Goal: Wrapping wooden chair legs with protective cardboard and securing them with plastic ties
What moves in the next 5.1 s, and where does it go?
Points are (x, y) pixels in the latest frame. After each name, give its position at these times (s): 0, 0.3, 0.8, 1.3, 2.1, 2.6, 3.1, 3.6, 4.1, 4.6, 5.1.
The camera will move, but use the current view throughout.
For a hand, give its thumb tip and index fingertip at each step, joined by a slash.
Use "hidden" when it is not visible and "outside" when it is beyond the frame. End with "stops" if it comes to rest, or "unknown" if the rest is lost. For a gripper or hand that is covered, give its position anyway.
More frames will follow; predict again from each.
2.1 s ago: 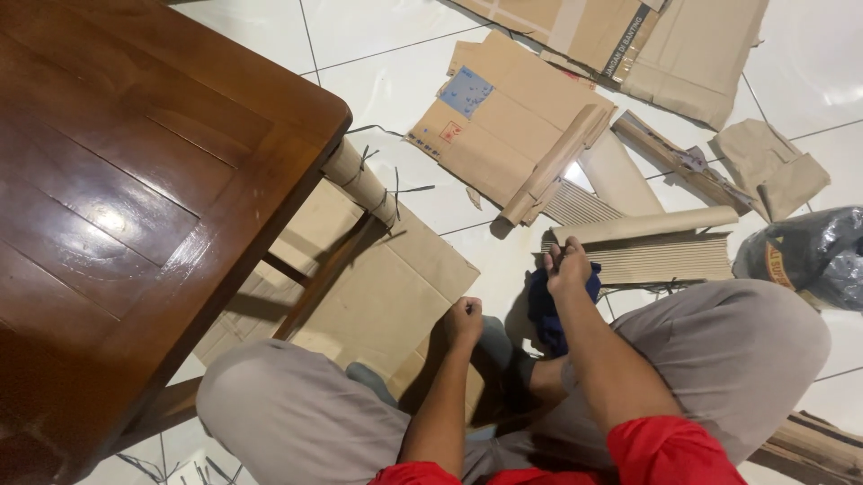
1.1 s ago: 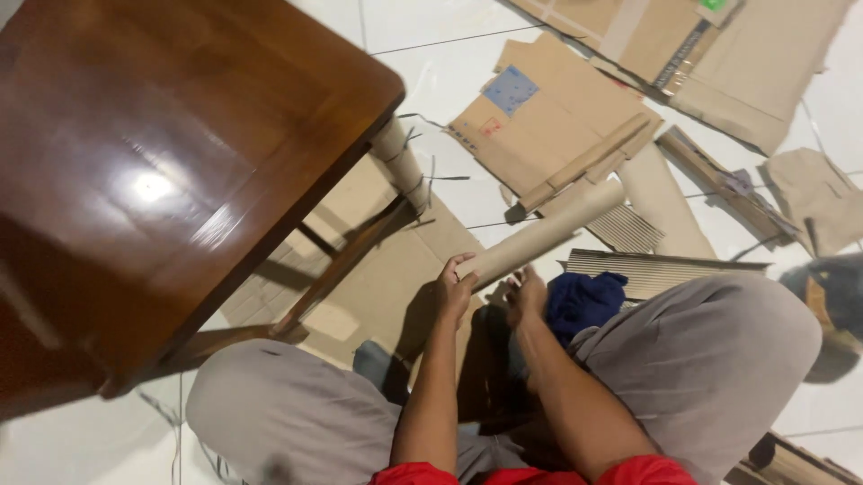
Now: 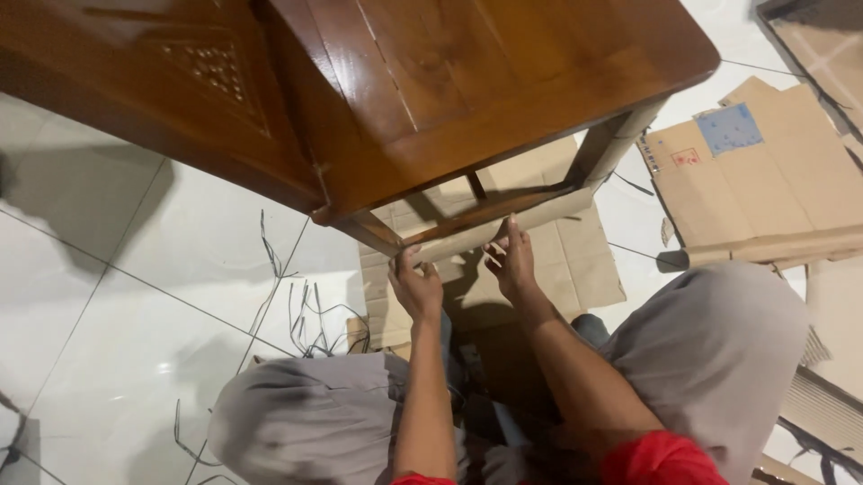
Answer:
rolled cardboard strip: (499, 228) (489, 222) (489, 222) (485, 214) (485, 214) (484, 217) (479, 219) (464, 213) stops
left hand: (425, 268)/(421, 248) (437, 263)/(412, 234) (436, 261)/(414, 233) (459, 252)/(452, 228) (462, 238)/(456, 217) (461, 237)/(454, 222) (457, 240)/(450, 214) (466, 262)/(465, 246) (417, 294)/(405, 287) (375, 298)/(352, 295) (361, 308)/(350, 299)
right hand: (513, 217)/(512, 226) (505, 202)/(506, 218) (503, 206)/(506, 222) (502, 194)/(510, 211) (518, 192)/(516, 214) (546, 184)/(536, 205) (536, 196)/(532, 223) (489, 260)/(497, 263) (453, 277)/(460, 276) (450, 286)/(459, 290) (437, 287)/(444, 290)

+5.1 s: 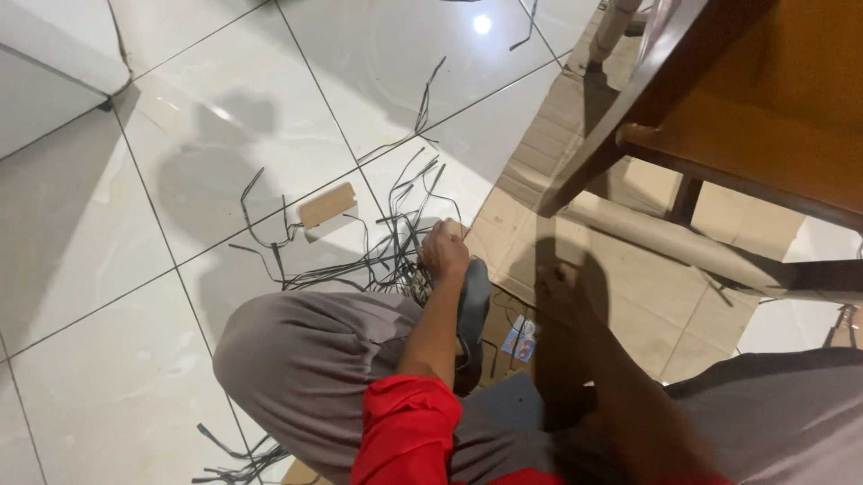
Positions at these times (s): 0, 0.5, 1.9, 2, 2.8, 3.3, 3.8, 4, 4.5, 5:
black plastic tie: hidden (407, 231) (511, 265) (504, 264) (482, 264) stops
black plastic tie: hidden hidden hidden hidden hidden (414, 263) (414, 219) (407, 218) (428, 153) (527, 208)
left hand: (451, 237)/(447, 222) (421, 235)/(417, 226) (509, 240)/(501, 237) (504, 243)/(499, 237) (441, 249)/(442, 252) (433, 242)/(434, 247) (421, 227)/(419, 230) (419, 225)/(418, 227) (442, 160)/(436, 157) (524, 201)/(517, 198)
right hand: (538, 274)/(540, 281) (527, 264)/(531, 266) (523, 282)/(526, 279) (524, 282)/(527, 281) (524, 282)/(525, 282) (522, 283)/(525, 282) (518, 283)/(524, 282) (515, 282)/(519, 282) (516, 282)/(522, 283) (546, 232)/(547, 230)

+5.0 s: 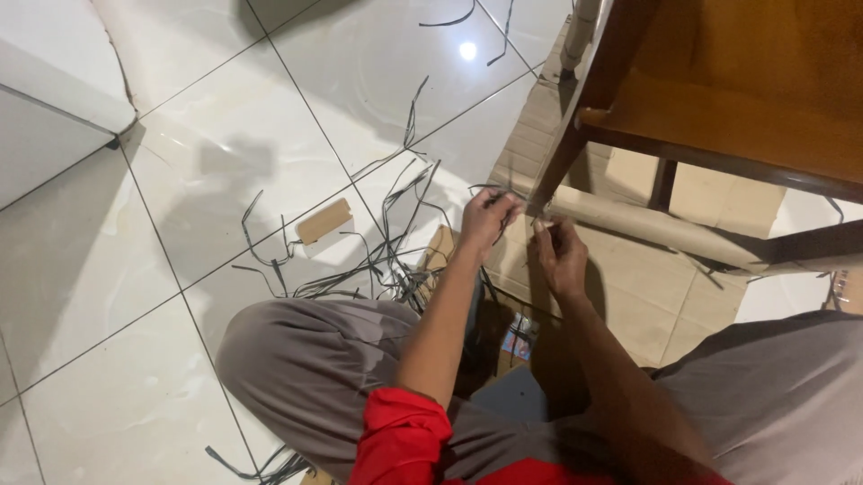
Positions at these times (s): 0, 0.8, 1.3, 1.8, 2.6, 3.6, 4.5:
black plastic tie: (519, 205) (585, 229) (580, 247) (570, 221) (625, 268) (639, 295) (608, 280)
black plastic tie: hidden (477, 228) (468, 182) stops
left hand: (516, 199)/(509, 197) (479, 233)/(481, 233) (565, 233)/(562, 228) (576, 216)/(573, 223) (637, 267)/(630, 262) (600, 288)/(603, 287) (606, 262)/(605, 262)
right hand: (539, 226)/(540, 224) (592, 230)/(583, 238) (588, 243)/(585, 248) (653, 279)/(641, 278) (625, 279)/(622, 281) (675, 295)/(677, 298) (621, 299)/(609, 304)

